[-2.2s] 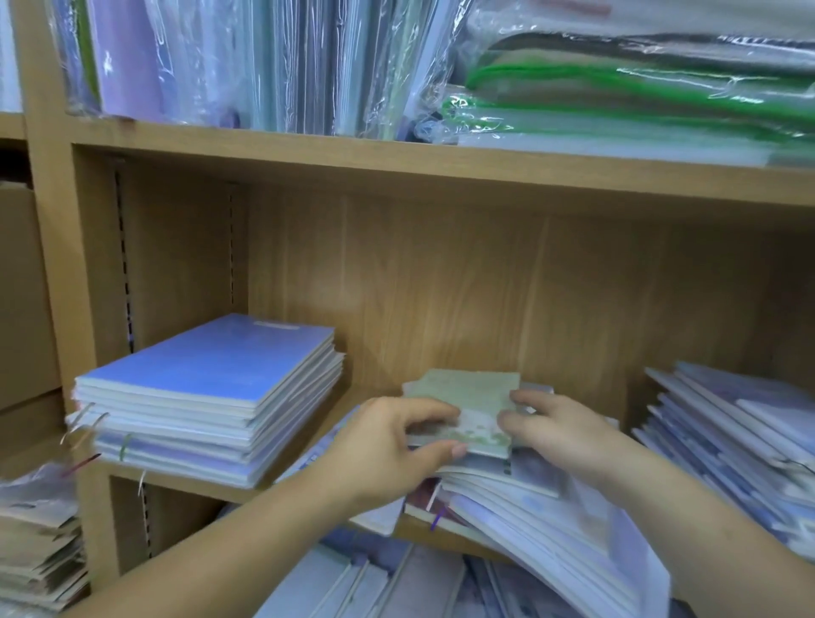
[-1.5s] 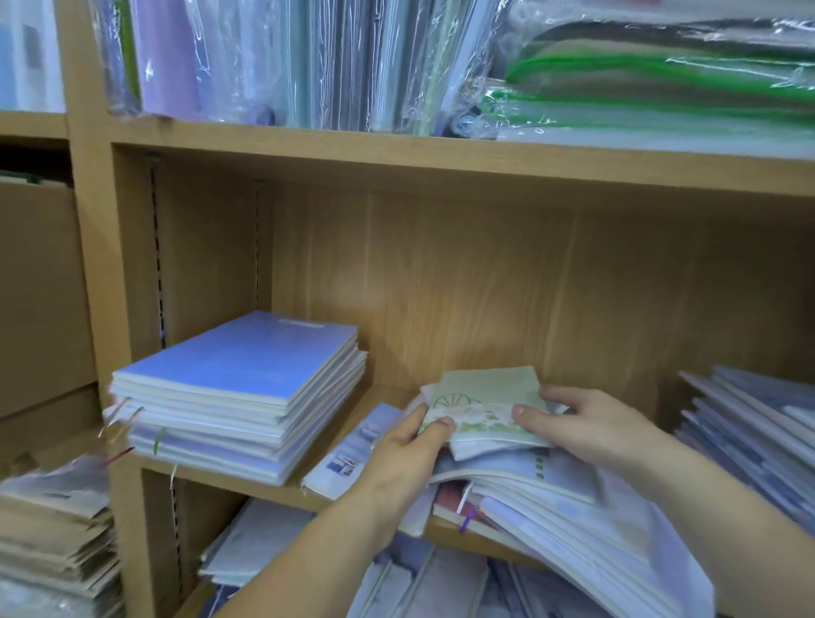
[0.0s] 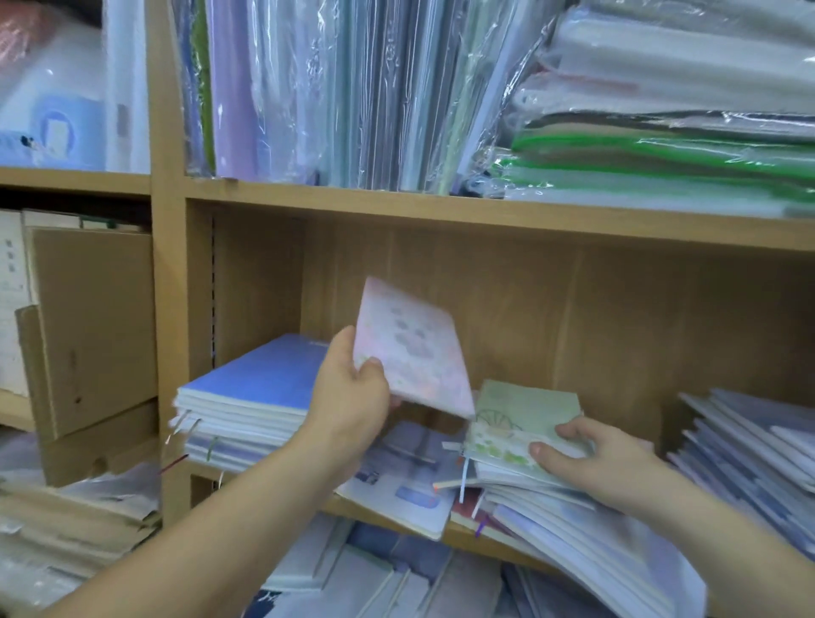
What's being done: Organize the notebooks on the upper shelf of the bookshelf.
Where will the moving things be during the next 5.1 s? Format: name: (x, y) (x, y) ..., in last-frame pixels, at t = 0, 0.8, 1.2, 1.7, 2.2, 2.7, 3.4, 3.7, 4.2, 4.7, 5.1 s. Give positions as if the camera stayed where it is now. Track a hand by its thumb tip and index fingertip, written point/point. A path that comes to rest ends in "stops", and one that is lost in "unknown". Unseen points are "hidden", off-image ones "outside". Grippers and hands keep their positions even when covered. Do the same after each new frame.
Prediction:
green floral notebook bunch: (522, 429) (541, 507) (533, 521) outside (791, 446) outside outside stops
pink panda notebook: (413, 347) (543, 439) (524, 421) (794, 399) outside outside outside stops
blue Ncounter Encourage notebook bunch: (586, 535) (586, 535) (586, 535) (586, 535) (586, 535) (586, 535) (589, 488) (574, 482) (503, 458) (552, 465) (564, 468)
small blue notebook with orange ribbon: hidden hidden hidden (569, 441) (569, 441) (582, 443) (525, 447) (513, 443) (498, 399) (451, 423) (468, 421)
left hand: (369, 361)/(387, 337) (521, 458)/(475, 433) (472, 460)/(486, 420) (793, 398)/(793, 402) (773, 454)/(814, 440) (598, 490)/(573, 468) (516, 523)/(518, 447) (461, 477)/(503, 447) (428, 431)/(459, 413) (525, 520)/(573, 516) (510, 461)/(458, 468)
right hand: (531, 440)/(554, 432) (584, 453)/(575, 454) (574, 450)/(568, 407) outside outside (803, 457)/(796, 448) (621, 517)/(623, 493) (592, 508)/(612, 496) (544, 464)/(552, 439) (604, 479)/(606, 448) (612, 482)/(616, 454)

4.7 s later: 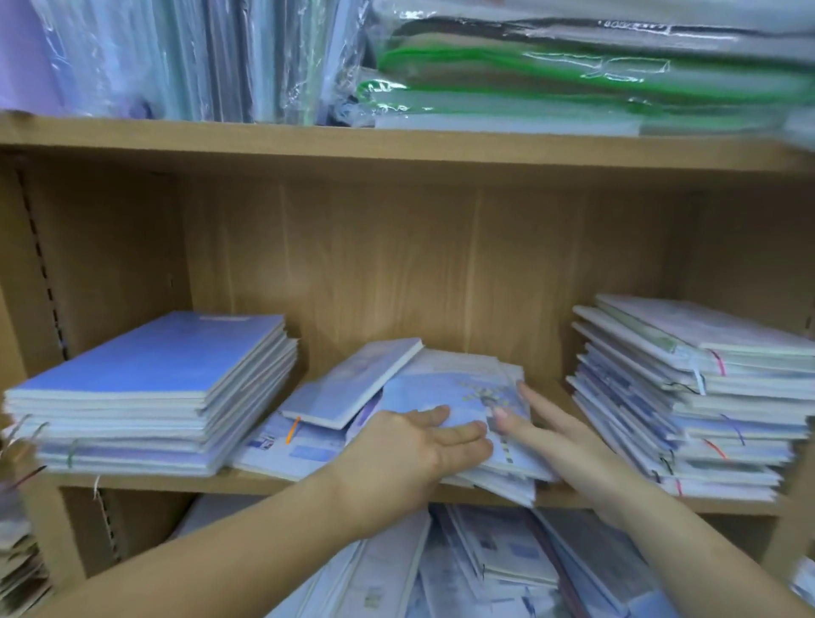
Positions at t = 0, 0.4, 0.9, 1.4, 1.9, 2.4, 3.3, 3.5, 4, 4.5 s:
blue Ncounter Encourage notebook bunch: (458, 405) (470, 406) (478, 408) (493, 422) (512, 379) (501, 355) (374, 367) (259, 345) (144, 337) (139, 343)
small blue notebook with orange ribbon: (353, 381) (375, 376) (305, 412) (305, 412) (305, 412) (305, 412) (305, 412) (305, 412) (305, 412) (346, 402)
left hand: (430, 462)/(476, 449) (414, 409)/(367, 425) (443, 419)/(393, 410) (461, 432)/(454, 428) (472, 381)/(443, 323) (423, 373)/(401, 290) (267, 393)/(277, 344) (135, 352)/(140, 340) (56, 360)/(67, 381) (306, 437)/(318, 405)
right hand: (500, 410)/(505, 381) (508, 412)/(516, 385) (522, 407)/(526, 382) (536, 426)/(538, 400) (566, 378)/(570, 348) (540, 374)/(625, 301) (422, 374)/(449, 321) (322, 339)/(312, 328) (122, 372)/(211, 340) (357, 398)/(364, 389)

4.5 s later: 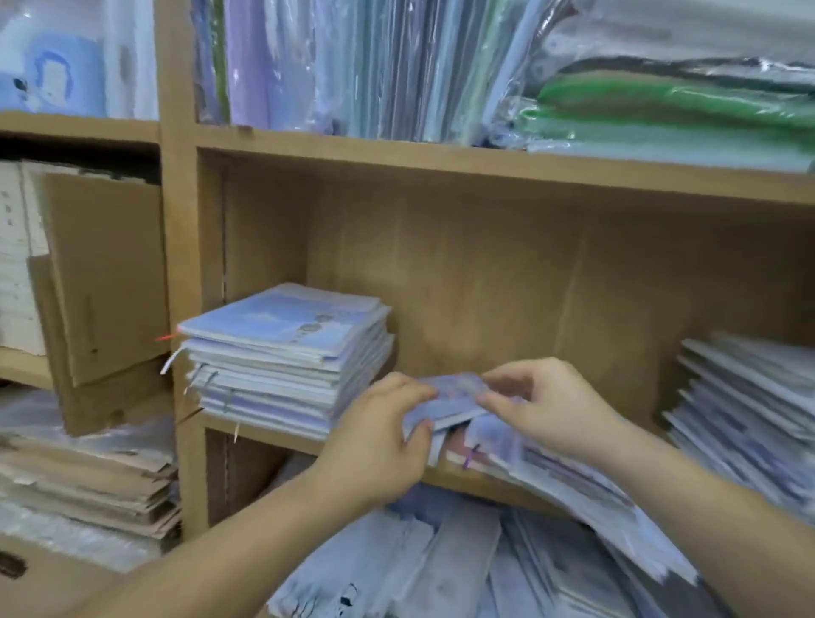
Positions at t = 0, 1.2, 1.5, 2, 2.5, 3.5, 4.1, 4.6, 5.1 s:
blue Scenery notebook bunch: (586, 491) (561, 445) (458, 373) (309, 302) (290, 309) stops
small blue notebook with orange ribbon: (446, 399) (420, 403) (420, 403) (420, 403) (446, 400) (503, 444) (482, 421) (446, 449) (501, 410)
pale blue notebook with small picture: (400, 428) (400, 428) (400, 428) (400, 428) (400, 428) (400, 428) (400, 428) (447, 508) (534, 460)
blue and pink notebooks with purple ribbon: (474, 449) (474, 449) (474, 449) (474, 449) (474, 449) (621, 455) (618, 461) (626, 469) (630, 474)
left hand: (431, 420)/(438, 394) (530, 466)/(545, 412) (409, 371)/(415, 351) (230, 286)/(220, 298) (424, 448)/(414, 420) (475, 527)/(482, 474) (461, 446)/(474, 421) (418, 456)/(427, 452) (487, 420)/(497, 412)
right hand: (475, 394)/(478, 387) (656, 538)/(619, 467) (529, 426)/(530, 377) (342, 300)/(351, 291) (493, 414)/(504, 437) (585, 516)/(582, 459) (574, 476)/(580, 460) (477, 493)/(480, 458) (657, 534)/(656, 482)

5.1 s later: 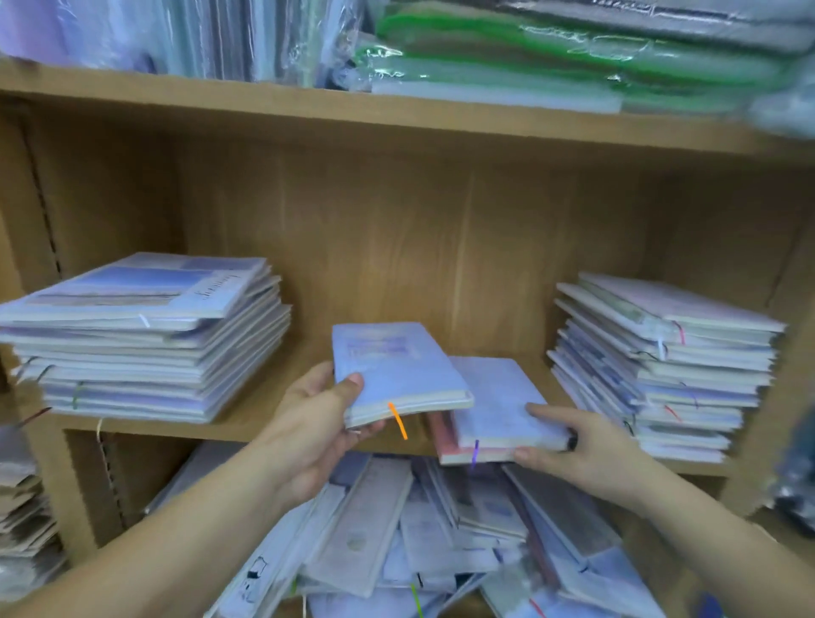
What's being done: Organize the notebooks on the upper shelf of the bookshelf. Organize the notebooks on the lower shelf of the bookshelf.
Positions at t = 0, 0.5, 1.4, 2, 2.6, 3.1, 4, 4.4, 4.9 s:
small blue notebook with orange ribbon: (395, 367) (463, 382) (479, 401) (495, 400) (486, 408) (605, 263) (693, 266) (688, 271) (688, 271)
pale blue notebook with small picture: (401, 408) (478, 416) (482, 447) (507, 454) (495, 460) (639, 296) hidden hidden hidden
blue and pink notebooks with purple ribbon: (494, 408) (503, 431) (496, 456) (512, 466) (502, 472) (619, 321) (677, 297) stops
left hand: (362, 377)/(374, 367) (435, 384)/(440, 395) (466, 408)/(465, 403) (484, 409)/(482, 404) (472, 421)/(469, 394) (596, 257)/(589, 252) (686, 335)/(639, 286) (499, 462)/(507, 438) outside
right hand: (513, 456)/(525, 411) (542, 410)/(546, 404) (527, 403)/(526, 418) (547, 424)/(550, 445) (545, 413)/(533, 409) (695, 253)/(673, 249) (726, 320)/(720, 301) (518, 406)/(542, 444) (301, 557)/(335, 587)

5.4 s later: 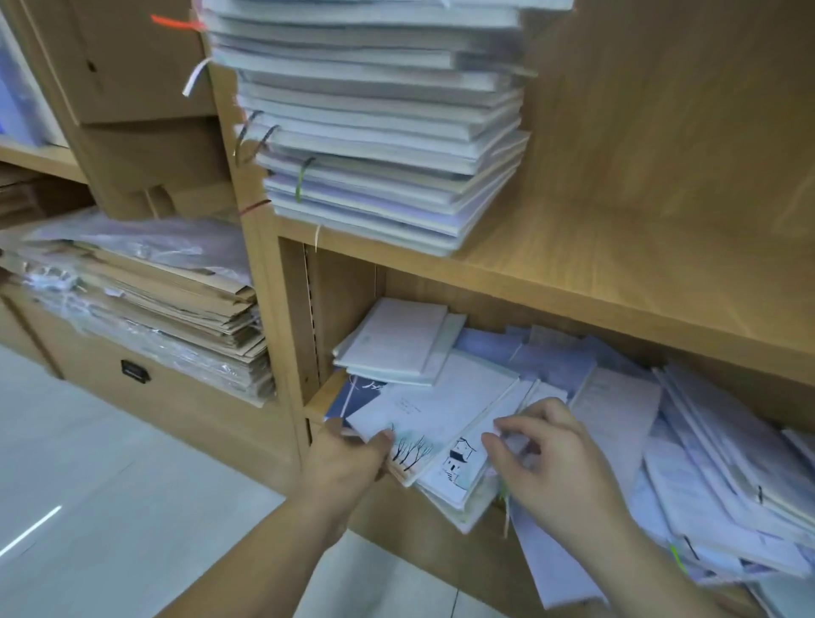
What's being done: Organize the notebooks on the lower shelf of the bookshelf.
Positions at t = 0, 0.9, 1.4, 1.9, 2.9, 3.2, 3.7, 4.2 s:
white tree-print notebook bunch: (439, 414) (535, 457) (587, 513) outside outside outside stops
left hand: (389, 437)/(377, 426) (495, 501)/(495, 451) (519, 587)/(535, 461) outside outside outside outside outside
right hand: (484, 443)/(491, 435) (602, 453)/(614, 411) (688, 546)/(703, 453) outside outside outside outside outside

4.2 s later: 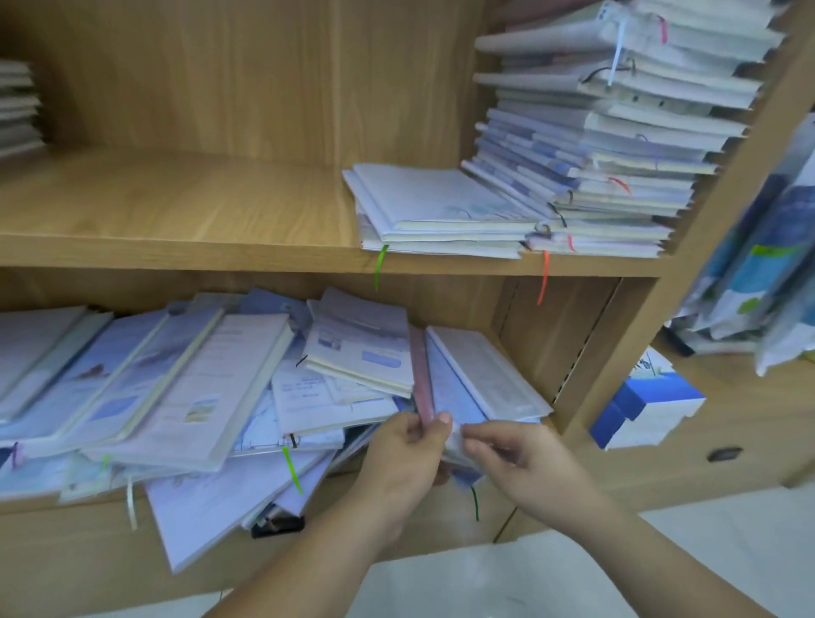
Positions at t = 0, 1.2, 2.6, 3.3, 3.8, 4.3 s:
blue train-print notebook bunch: (448, 389) (377, 399) (28, 219) (112, 187) (117, 179) (97, 174)
small grey notebook: (488, 372) (513, 355) (513, 355) (513, 355) (513, 355) hidden
left hand: (445, 416)/(446, 432) (316, 463)/(308, 411) outside outside outside outside
right hand: (466, 442)/(466, 449) (425, 474)/(442, 429) outside/(52, 181) (51, 243)/(119, 227) (93, 213)/(145, 205) (51, 212)/(120, 181)

